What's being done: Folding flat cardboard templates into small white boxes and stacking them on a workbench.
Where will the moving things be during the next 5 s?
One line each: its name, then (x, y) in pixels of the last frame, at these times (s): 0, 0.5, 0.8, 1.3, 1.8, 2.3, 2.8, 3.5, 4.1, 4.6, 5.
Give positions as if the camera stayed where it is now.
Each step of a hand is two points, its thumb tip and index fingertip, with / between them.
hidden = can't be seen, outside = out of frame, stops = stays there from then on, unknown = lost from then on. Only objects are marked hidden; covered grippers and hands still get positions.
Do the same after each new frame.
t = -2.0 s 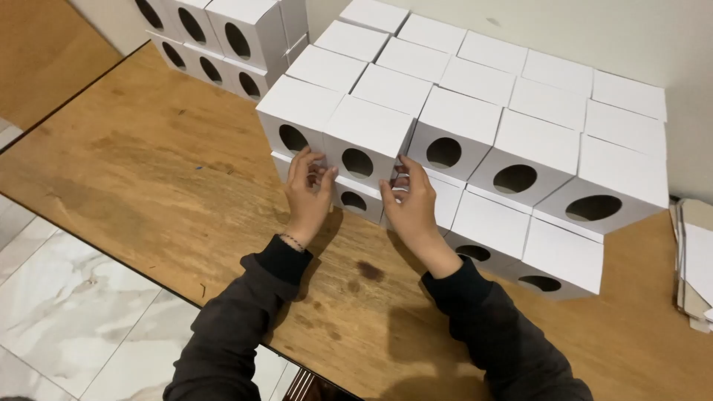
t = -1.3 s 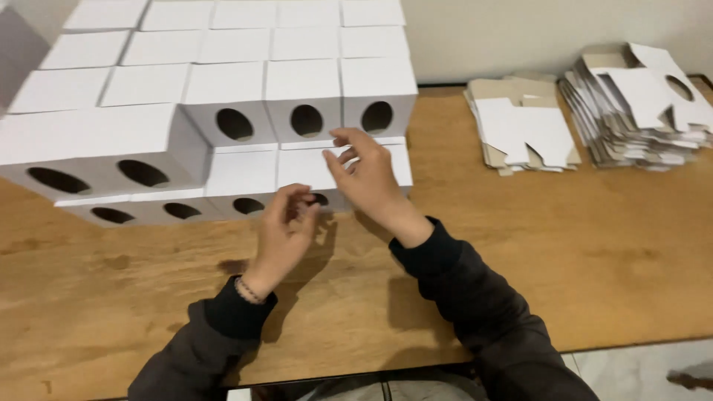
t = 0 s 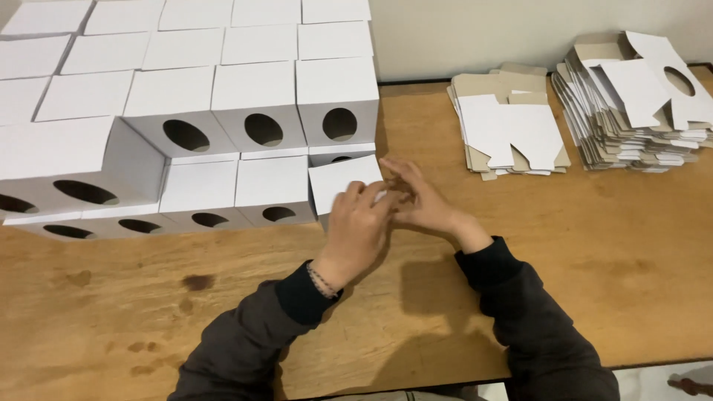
white cardboard box template: (510, 128) (510, 128) (510, 128) (520, 120) (525, 113) (568, 111) (403, 215) outside outside outside outside
left hand: (384, 214)/(395, 199) (320, 208)/(333, 185) (352, 212)/(365, 180) (531, 156)/(485, 127) (530, 147)/(476, 110) (528, 166)/(521, 83) (366, 245)/(383, 205) outside outside (248, 381)/(242, 366) outside
right hand: (386, 224)/(379, 161) (365, 213)/(369, 168) (406, 200)/(397, 158) (519, 160)/(563, 133) (520, 154)/(567, 127) (592, 122)/(624, 83) (416, 235)/(501, 141) outside outside outside/(354, 400) outside

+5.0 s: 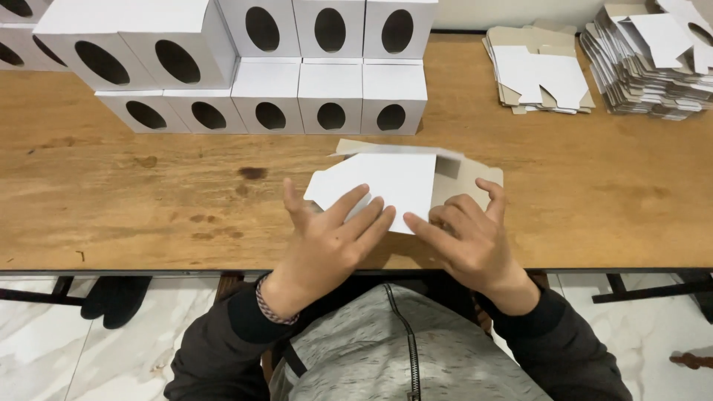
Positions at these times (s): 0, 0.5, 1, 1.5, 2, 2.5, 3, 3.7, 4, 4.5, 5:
white cardboard box template: (396, 189) (405, 209) (380, 199) (377, 200) (369, 196) (378, 208) (400, 226) (401, 230) (395, 204) (411, 199) (390, 219)
left hand: (384, 214)/(389, 215) (363, 219)/(369, 216) (330, 175)/(337, 172) (388, 209)/(398, 194) (381, 208)/(385, 203) (389, 212)/(393, 214) (400, 232)/(386, 236) (375, 218)/(356, 227) (338, 177)/(334, 181) (386, 249)/(394, 190) (374, 221)/(368, 237)
right hand: (415, 225)/(407, 216) (453, 224)/(457, 212) (414, 221)/(411, 192) (416, 232)/(426, 217) (429, 223)/(437, 203) (418, 249)/(419, 218) (424, 227)/(434, 235) (441, 226)/(452, 229) (388, 257)/(393, 228) (391, 224)/(387, 221) (407, 222)/(411, 227)

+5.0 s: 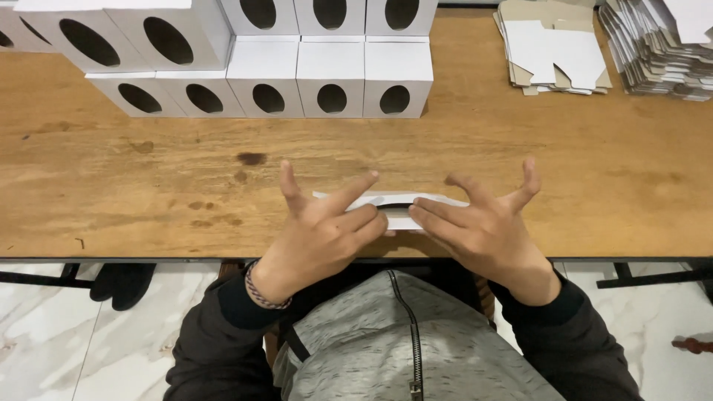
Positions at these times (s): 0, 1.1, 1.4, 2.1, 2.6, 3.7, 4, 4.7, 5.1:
white cardboard box template: (396, 209) (392, 211) (387, 234) (413, 225) (414, 240) (402, 183) (391, 198) (399, 200) (395, 221)
left hand: (378, 212)/(373, 228) (328, 178)/(310, 200) (356, 214)/(369, 174) (426, 248)/(396, 252) (392, 226)/(361, 225) (413, 230)/(419, 197) (397, 210)/(402, 207) (335, 191)/(335, 189) (378, 231)/(380, 184)
right hand: (413, 213)/(417, 217) (419, 200)/(408, 194) (430, 197)/(422, 209) (415, 247)/(433, 248) (434, 227)/(477, 229) (419, 249)/(413, 239) (435, 226)/(433, 220) (396, 233)/(398, 208) (406, 215)/(405, 211)

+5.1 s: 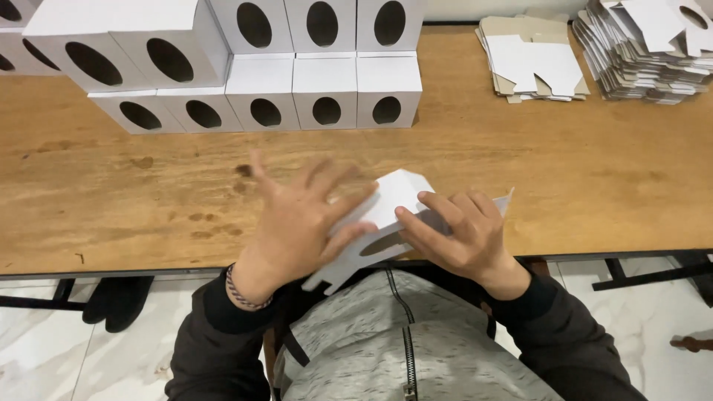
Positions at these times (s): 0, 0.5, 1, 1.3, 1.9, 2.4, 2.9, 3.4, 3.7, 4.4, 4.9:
white cardboard box template: (390, 221) (380, 219) (386, 206) (381, 185) (385, 203) (400, 215) (381, 133) (411, 167) (396, 164) (395, 177) (390, 160)
left hand: (374, 230)/(375, 187) (325, 229)/(359, 233) (370, 204)/(383, 193) (366, 192)/(374, 179) (380, 196)/(389, 199) (380, 200)/(353, 209) (392, 202)/(280, 129) (395, 228)/(321, 130) (393, 213)/(350, 122) (395, 204)/(374, 191) (404, 209)/(376, 207)
right hand: (400, 215)/(399, 210) (395, 221)/(407, 210) (403, 224)/(417, 204) (417, 219)/(442, 178) (422, 213)/(414, 210) (442, 207)/(449, 200) (468, 182)/(466, 181) (429, 217)/(482, 126) (427, 183)/(429, 152) (437, 199)/(435, 201) (449, 205)/(422, 192)

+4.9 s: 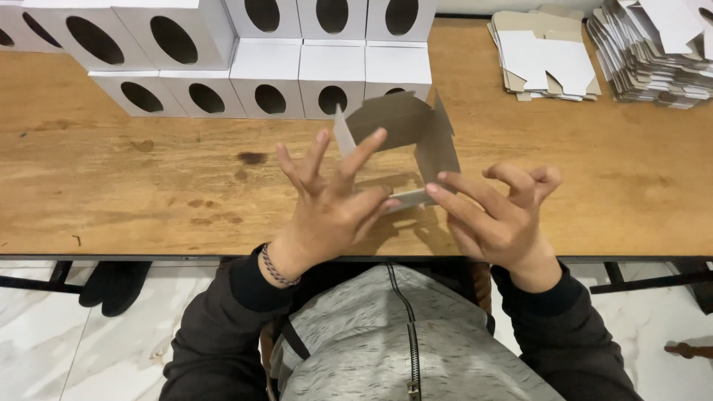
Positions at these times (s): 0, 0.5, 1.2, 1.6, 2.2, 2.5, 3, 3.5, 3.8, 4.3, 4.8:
white cardboard box template: (399, 154) (414, 178) (401, 185) (416, 197) (403, 182) (395, 180) (396, 189) (381, 183) (390, 180) (399, 176) (378, 174)
left hand: (411, 204)/(381, 201) (385, 219)/(407, 204) (368, 212)/(385, 198) (369, 212)/(366, 205) (393, 211)/(381, 184) (422, 256)/(400, 208) (415, 256)/(398, 246) (387, 238)/(384, 224) (405, 250)/(389, 242) (401, 247)/(398, 239) (334, 229)/(358, 221)
right hand: (457, 202)/(431, 188) (425, 217)/(440, 222) (443, 224)/(432, 219) (445, 246)/(456, 219) (449, 217)/(442, 228) (444, 199)/(435, 199) (461, 237)/(457, 241) (404, 243)/(415, 239) (414, 238)/(410, 221) (420, 241)/(418, 230) (453, 204)/(460, 195)

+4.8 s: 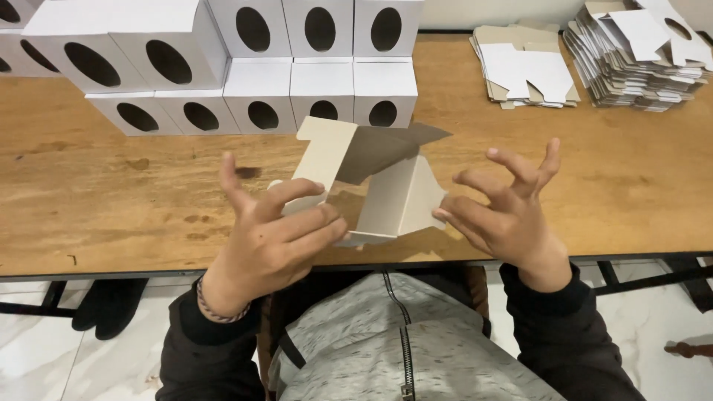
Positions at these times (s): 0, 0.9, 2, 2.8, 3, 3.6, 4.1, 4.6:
white cardboard box template: (368, 184) (399, 185) (398, 169) (383, 174) (385, 168) (380, 182) (373, 169) (372, 172)
left hand: (327, 237)/(350, 230) (392, 234)/(388, 220) (344, 207)/(360, 205) (377, 221)/(379, 224) (376, 223)/(380, 227) (382, 249)/(389, 247) (382, 239)/(370, 237) (337, 171)/(320, 178)
right hand: (440, 210)/(448, 201) (395, 268)/(406, 212) (441, 208)/(426, 211) (407, 231)/(401, 216) (401, 231)/(396, 219) (411, 259)/(404, 244) (419, 232)/(424, 234) (399, 235)/(390, 236)

